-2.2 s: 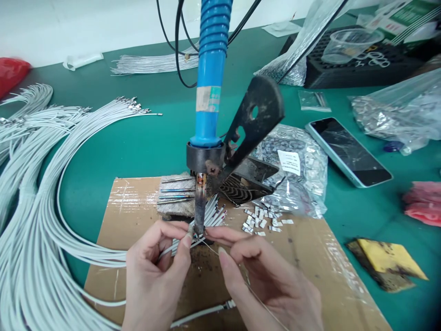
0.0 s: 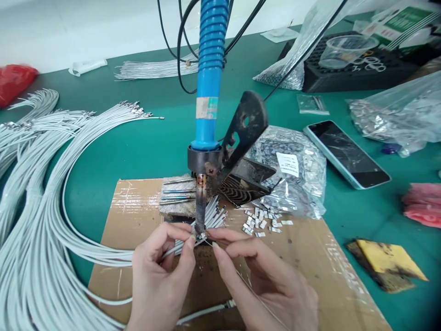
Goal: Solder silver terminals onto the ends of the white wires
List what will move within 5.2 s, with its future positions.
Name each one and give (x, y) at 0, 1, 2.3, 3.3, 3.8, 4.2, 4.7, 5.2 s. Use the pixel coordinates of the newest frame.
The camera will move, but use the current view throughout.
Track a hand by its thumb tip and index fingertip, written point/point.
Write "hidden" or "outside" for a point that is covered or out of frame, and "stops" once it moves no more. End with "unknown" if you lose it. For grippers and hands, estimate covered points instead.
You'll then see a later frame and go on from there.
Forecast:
thin solder wire: (248, 288) (246, 284) (245, 290) (270, 312) (269, 312) (295, 296) (340, 296) (324, 295)
white wire: (171, 251) (171, 251) (169, 253) (204, 294) (202, 292) (209, 318) (206, 327) hidden
white wire: hidden hidden hidden hidden hidden hidden (146, 257) outside
small silver terminal: (203, 236) (203, 237) (202, 238) (218, 282) (217, 281) (238, 319) (241, 330) (241, 330)
left hand: (195, 240)/(193, 248) (193, 239)/(194, 249) (194, 240)/(194, 247) (221, 298)/(205, 296) (211, 290)/(202, 294) (203, 310)/(206, 317) (140, 264)/(146, 261) (235, 327)/outside
right hand: (216, 249)/(220, 264) (215, 248)/(218, 262) (214, 249)/(214, 265) (217, 259)/(219, 283) (217, 260)/(220, 282) (282, 261)/(246, 258) (315, 252)/(276, 251) (265, 240)/(262, 243)

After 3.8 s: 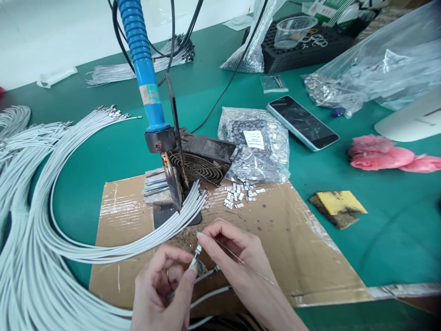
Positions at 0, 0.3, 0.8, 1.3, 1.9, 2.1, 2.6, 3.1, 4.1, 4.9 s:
thin solder wire: (243, 263) (264, 247) (297, 238) (290, 243) (249, 270) (247, 273) (247, 271) (254, 282) (252, 278) (252, 270)
white wire: (192, 265) (204, 288) (202, 296) hidden hidden hidden hidden hidden hidden hidden
white wire: hidden hidden (141, 249) (208, 303) (185, 267) (184, 268) (184, 275) (177, 281) (174, 277) (175, 273)
small silver terminal: (198, 249) (224, 279) (227, 287) (227, 287) hidden hidden hidden hidden hidden hidden
small silver terminal: hidden hidden hidden (237, 209) (200, 254) (199, 257) (207, 271) (207, 271) (208, 267) (211, 265)
left hand: (196, 259)/(192, 266) (197, 281)/(199, 287) (136, 256)/(141, 252) (218, 283)/(212, 296) (198, 253)/(199, 269) (198, 256)/(193, 272) (202, 262)/(191, 276) (206, 260)/(193, 283) (208, 261)/(195, 268) (197, 259)/(196, 268)
right hand: (198, 232)/(204, 251) (252, 221)/(225, 227) (276, 208)/(251, 216) (242, 210)/(241, 213) (203, 253)/(196, 260) (201, 258)/(192, 259) (201, 261)/(196, 266) (204, 266)/(200, 282) (208, 258)/(202, 273) (209, 255)/(201, 261)

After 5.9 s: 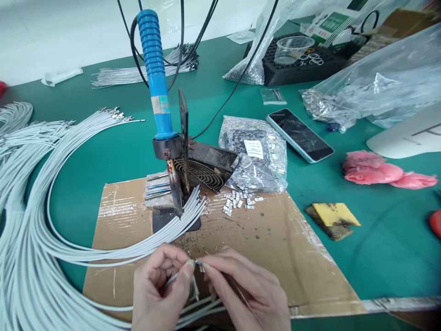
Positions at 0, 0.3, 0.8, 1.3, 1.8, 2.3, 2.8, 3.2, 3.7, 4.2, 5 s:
thin solder wire: (240, 291) (260, 280) (253, 280) (250, 286) (239, 260) (225, 256) (223, 251) stops
white wire: (172, 278) (172, 276) (173, 272) (173, 267) (166, 251) (160, 242) (157, 237) stops
small silver terminal: (202, 267) (210, 256) (204, 260) (207, 254) (196, 235) (186, 222) (185, 218) stops
left hand: (200, 257)/(189, 269) (194, 257)/(190, 270) (193, 258)/(192, 271) (195, 258)/(193, 265) (186, 238)/(183, 248) (178, 229)/(176, 235) (174, 223)/(174, 230) (177, 223)/(176, 227) stops
right hand: (206, 266)/(194, 266) (209, 248)/(209, 255) (203, 253)/(197, 255) (215, 245)/(199, 243) (226, 236)/(230, 262) (205, 230)/(211, 249) (202, 225)/(208, 243) (202, 226)/(209, 243) (200, 226)/(206, 245) stops

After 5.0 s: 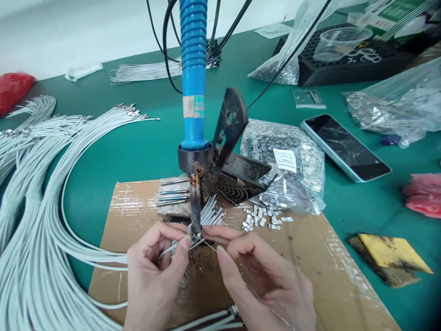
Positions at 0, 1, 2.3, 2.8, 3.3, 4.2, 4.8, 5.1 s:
right hand: (218, 245)/(222, 272) (218, 246)/(222, 271) (216, 247)/(220, 270) (217, 247)/(220, 269) (215, 247)/(219, 268) (215, 247)/(216, 267) stops

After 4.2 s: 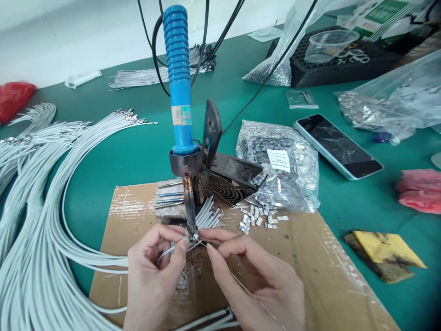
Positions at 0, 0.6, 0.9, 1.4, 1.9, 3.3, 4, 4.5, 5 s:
thin solder wire: (241, 285) (242, 286) (241, 286) (240, 283) (240, 283) (262, 319) (292, 308) (345, 301) (290, 284)
white wire: (166, 252) (165, 253) (166, 253) (166, 252) (167, 252) outside outside outside outside
white wire: hidden hidden hidden hidden hidden hidden hidden (138, 272) outside
small silver terminal: (196, 236) (196, 237) (196, 238) (196, 237) (195, 238) (208, 289) (235, 311) (233, 294) (233, 294)
left hand: (187, 237)/(186, 246) (187, 239)/(186, 248) (188, 239)/(186, 248) (188, 238)/(187, 248) (187, 238)/(188, 249) (218, 314)/(196, 311) (202, 317)/outside (124, 275)/(133, 270) outside
right hand: (211, 247)/(212, 266) (209, 249)/(210, 265) (209, 247)/(210, 265) (209, 248)/(208, 262) (209, 248)/(209, 263) (210, 269)/(214, 298) (285, 261)/(235, 259) (325, 254)/(288, 268) (246, 232)/(240, 235)

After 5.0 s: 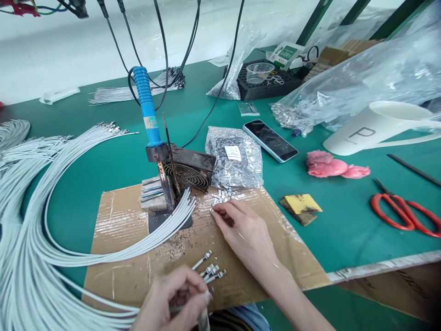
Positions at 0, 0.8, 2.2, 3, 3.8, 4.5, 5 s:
thin solder wire: (248, 241) (247, 256) (229, 263) (239, 270) (235, 266) (243, 253) (232, 267)
white wire: (196, 296) (174, 261) (174, 261) (171, 276) (169, 273) (166, 269) (169, 269)
small silver terminal: (212, 211) (211, 229) (188, 250) (193, 256) (194, 262) (200, 242) (189, 258)
left hand: (207, 286)/(205, 300) (182, 246)/(183, 253) (187, 247)/(181, 264) (191, 256)/(187, 270) (194, 255)/(186, 260) (194, 247)/(182, 262) (187, 249)/(182, 267)
right hand: (217, 211)/(213, 215) (213, 228)/(211, 232) (188, 251)/(179, 255) (198, 257)/(195, 275) (191, 254)/(184, 261) (201, 240)/(198, 249) (191, 259)/(179, 259)

